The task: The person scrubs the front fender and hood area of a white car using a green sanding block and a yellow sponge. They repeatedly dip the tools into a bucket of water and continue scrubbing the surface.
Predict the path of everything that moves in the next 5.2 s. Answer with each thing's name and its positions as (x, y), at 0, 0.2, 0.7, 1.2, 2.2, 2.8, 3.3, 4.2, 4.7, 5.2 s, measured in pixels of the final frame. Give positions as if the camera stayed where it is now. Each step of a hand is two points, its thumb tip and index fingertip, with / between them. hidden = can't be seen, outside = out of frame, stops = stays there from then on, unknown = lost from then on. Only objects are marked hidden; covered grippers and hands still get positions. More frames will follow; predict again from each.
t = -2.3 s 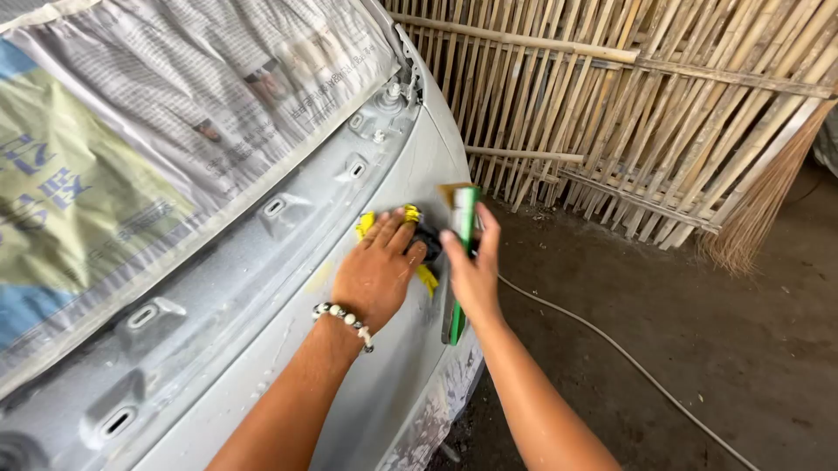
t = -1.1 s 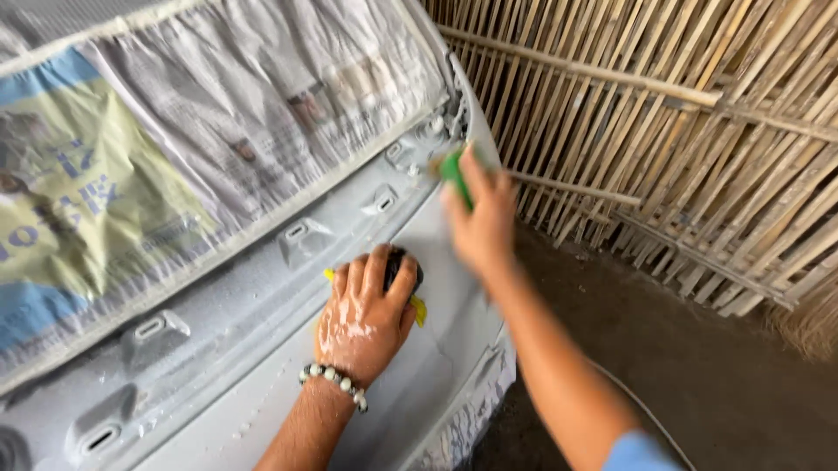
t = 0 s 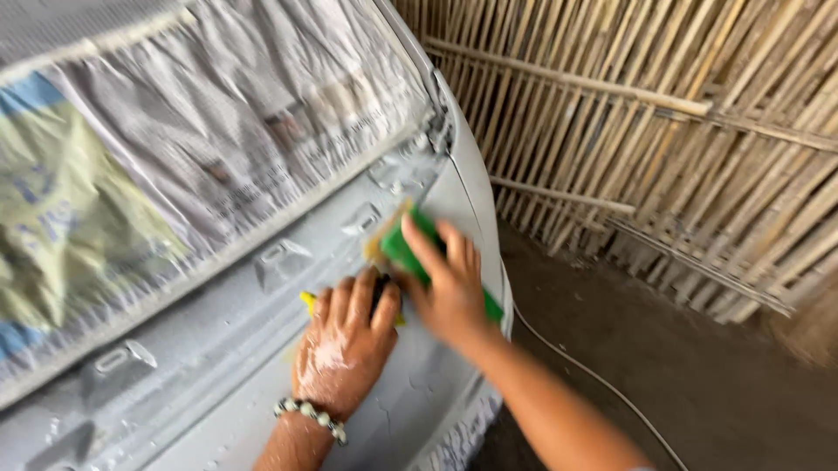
green sanding block with sandpaper: (432, 262) (449, 209) (435, 240) (453, 245) (462, 299) (479, 296) (455, 335) (477, 239) (475, 222) (495, 228)
yellow and black sponge: (360, 298) (360, 296) (360, 300) (363, 308) (368, 304) (366, 300) (381, 262) (404, 230) (395, 213) (408, 191)
left hand: (386, 328)/(389, 284) (384, 324)/(387, 284) (392, 326)/(390, 287) (394, 333)/(389, 291) (396, 327)/(396, 290) (402, 320)/(391, 294) (415, 276)/(417, 263) (436, 238)/(440, 224) (423, 233)/(430, 200) (428, 206)/(430, 174)
right hand: (405, 253)/(414, 204) (422, 213)/(443, 170) (407, 233)/(417, 185) (430, 239)/(451, 196) (459, 277)/(487, 238) (466, 266)/(494, 231) (427, 342)/(454, 297) (459, 240)/(477, 193) (447, 233)/(463, 180) (466, 250)/(476, 199)

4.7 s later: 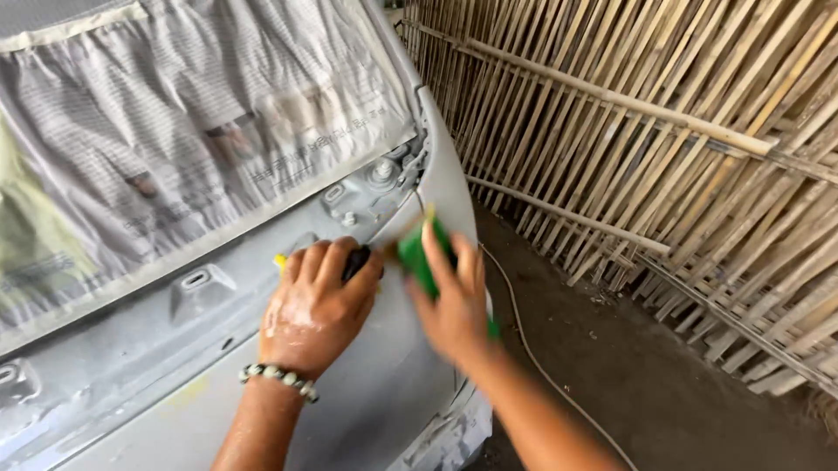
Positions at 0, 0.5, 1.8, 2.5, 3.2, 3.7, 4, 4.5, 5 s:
green sanding block with sandpaper: (439, 272) (460, 282) (439, 181) (455, 254) (432, 203) (395, 179) (455, 234) (447, 188) (445, 206)
yellow and black sponge: (335, 264) (355, 237) (372, 222) (384, 219) (454, 213) (413, 131) (385, 209) stops
left hand: (368, 287)/(378, 252) (379, 255)/(383, 219) (406, 233)/(399, 198) (414, 230)/(417, 194) (470, 214)/(458, 188) (452, 168)/(452, 132) (409, 217)/(406, 194) (414, 219)/(402, 176) (403, 217)/(394, 168)
right hand: (408, 280)/(428, 224) (426, 303)/(439, 249) (417, 178)/(432, 135) (431, 261)/(438, 214) (405, 178)/(425, 140) (369, 168)/(384, 118) (431, 235)/(444, 187) (418, 187)/(427, 135) (418, 229)/(416, 175)

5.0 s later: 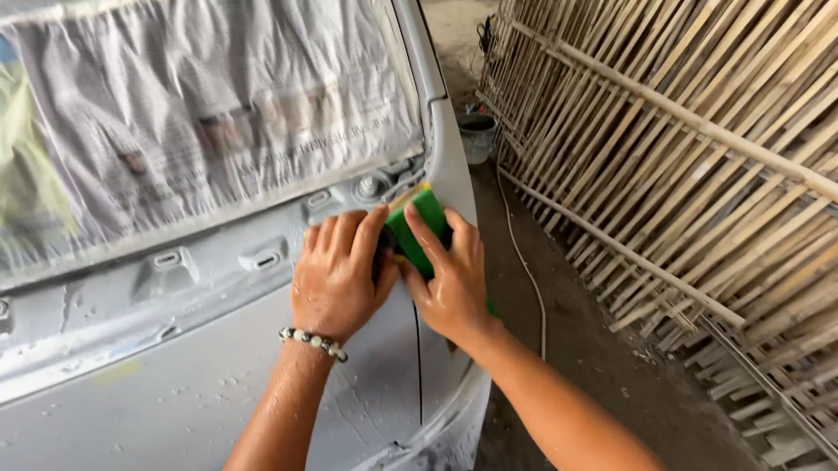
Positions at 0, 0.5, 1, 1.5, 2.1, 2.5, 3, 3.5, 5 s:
green sanding block with sandpaper: (436, 249) (451, 171) (433, 290) (444, 250) (440, 265) (435, 263) (455, 270) (444, 250) (456, 242)
yellow and black sponge: (367, 246) (367, 241) (356, 236) (359, 235) (358, 232) (355, 229) (357, 230) (359, 229) (364, 231)
left hand: (385, 253)/(381, 202) (388, 258)/(377, 224) (386, 253)/(387, 211) (387, 255)/(385, 207) (388, 255)/(391, 219) (384, 256)/(386, 227) (386, 256)/(381, 231) (387, 255)/(385, 226) (389, 262)/(396, 225)
right hand: (405, 264)/(408, 211) (424, 146)/(444, 98) (407, 285)/(420, 239) (416, 241)/(430, 196) (414, 267)/(428, 219) (415, 248)/(430, 200) (439, 233)/(450, 190) (416, 236)/(429, 192) (436, 241)/(456, 193)

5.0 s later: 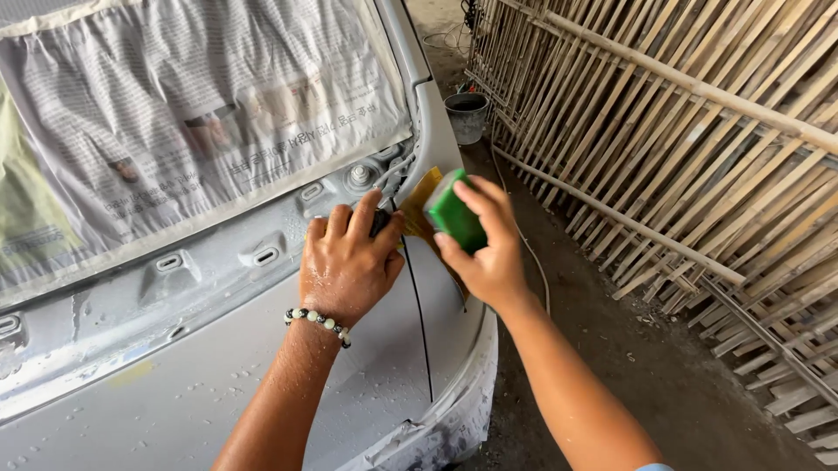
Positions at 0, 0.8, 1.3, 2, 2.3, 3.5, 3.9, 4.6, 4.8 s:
green sanding block with sandpaper: (461, 235) (452, 233) (460, 265) (464, 198) (460, 228) (476, 239) (475, 250) (461, 215) (467, 182)
yellow and black sponge: (368, 225) (364, 227) (363, 223) (372, 224) (368, 224) (370, 219) (375, 228) (403, 124) (411, 95)
left hand: (394, 256)/(401, 218) (391, 247)/(384, 201) (388, 240)/(380, 196) (389, 237)/(383, 198) (392, 243)/(389, 199) (389, 242)/(395, 203) (412, 239)/(401, 216) (462, 107)/(458, 95) (434, 93)/(419, 81)
right hand: (441, 235)/(460, 185) (418, 253)/(440, 194) (423, 269)/(443, 224) (426, 189)/(452, 149) (428, 218)/(448, 176) (451, 206)/(476, 173) (456, 225)/(479, 193) (428, 212)/(445, 172) (429, 185)/(445, 143)

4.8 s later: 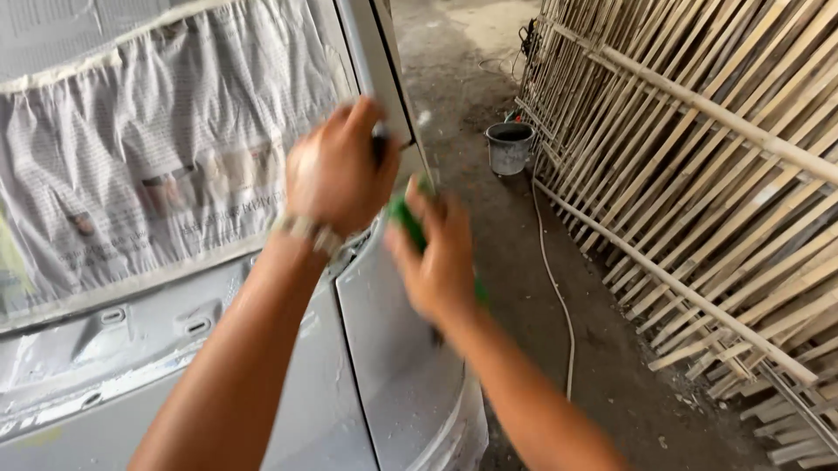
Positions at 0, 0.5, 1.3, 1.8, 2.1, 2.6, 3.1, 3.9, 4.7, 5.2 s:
green sanding block with sandpaper: (432, 242) (423, 225) (415, 181) (429, 211) (433, 212) (413, 224) (436, 246) (424, 194) (438, 214) (411, 187)
yellow and black sponge: (367, 141) (337, 293) (285, 296) (336, 259) (357, 248) (373, 260) (371, 277) (382, 242) (389, 233) (378, 246)
left hand: (394, 140)/(379, 125) (358, 284)/(347, 262) (286, 283)/(278, 262) (383, 273)/(375, 246) (406, 262)/(401, 235) (408, 271)/(393, 238) (402, 277)/(388, 256) (400, 239)/(388, 223) (404, 237)/(395, 210) (393, 246)/(384, 217)
right hand: (388, 242)/(409, 196) (371, 222)/(376, 175) (366, 188)/(379, 139) (404, 187)/(426, 142) (411, 173)/(427, 136) (395, 196)/(410, 160) (410, 213)/(423, 173) (400, 189)/(413, 142) (406, 209)/(413, 153) (391, 193)/(403, 143)

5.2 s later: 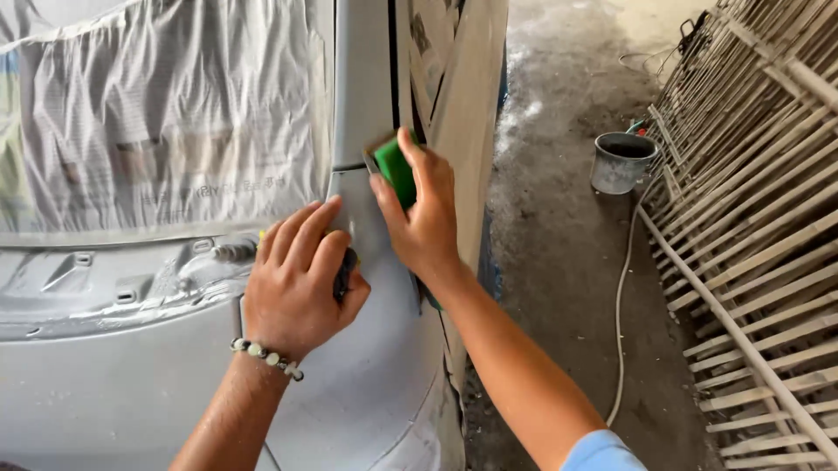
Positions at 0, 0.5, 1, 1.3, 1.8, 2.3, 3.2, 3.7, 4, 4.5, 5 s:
green sanding block with sandpaper: (403, 203) (401, 213) (404, 257) (410, 261) (410, 220) (425, 286) (431, 359) (426, 332) (425, 317) (418, 280) (414, 218)
yellow and black sponge: (325, 264) (324, 256) (317, 256) (317, 260) (317, 264) (320, 264) (396, 188) (330, 247) (335, 251) (337, 249) (341, 246)
left hand: (346, 267)/(340, 236) (351, 266)/(334, 227) (342, 261)/(335, 216) (339, 265)/(332, 219) (339, 266)/(335, 223) (342, 266)/(335, 225) (429, 218)/(427, 208) (359, 254)/(355, 229) (363, 254)/(357, 232) (361, 254)/(356, 208) (366, 263)/(358, 209)
right hand: (380, 203)/(405, 152) (352, 210)/(375, 148) (384, 252)/(403, 199) (388, 251)/(411, 202) (383, 199)/(407, 149) (409, 286)/(430, 240) (412, 355)/(428, 312) (409, 320)/(424, 278) (405, 316)/(420, 270) (399, 279)/(414, 231) (390, 228)/(411, 172)

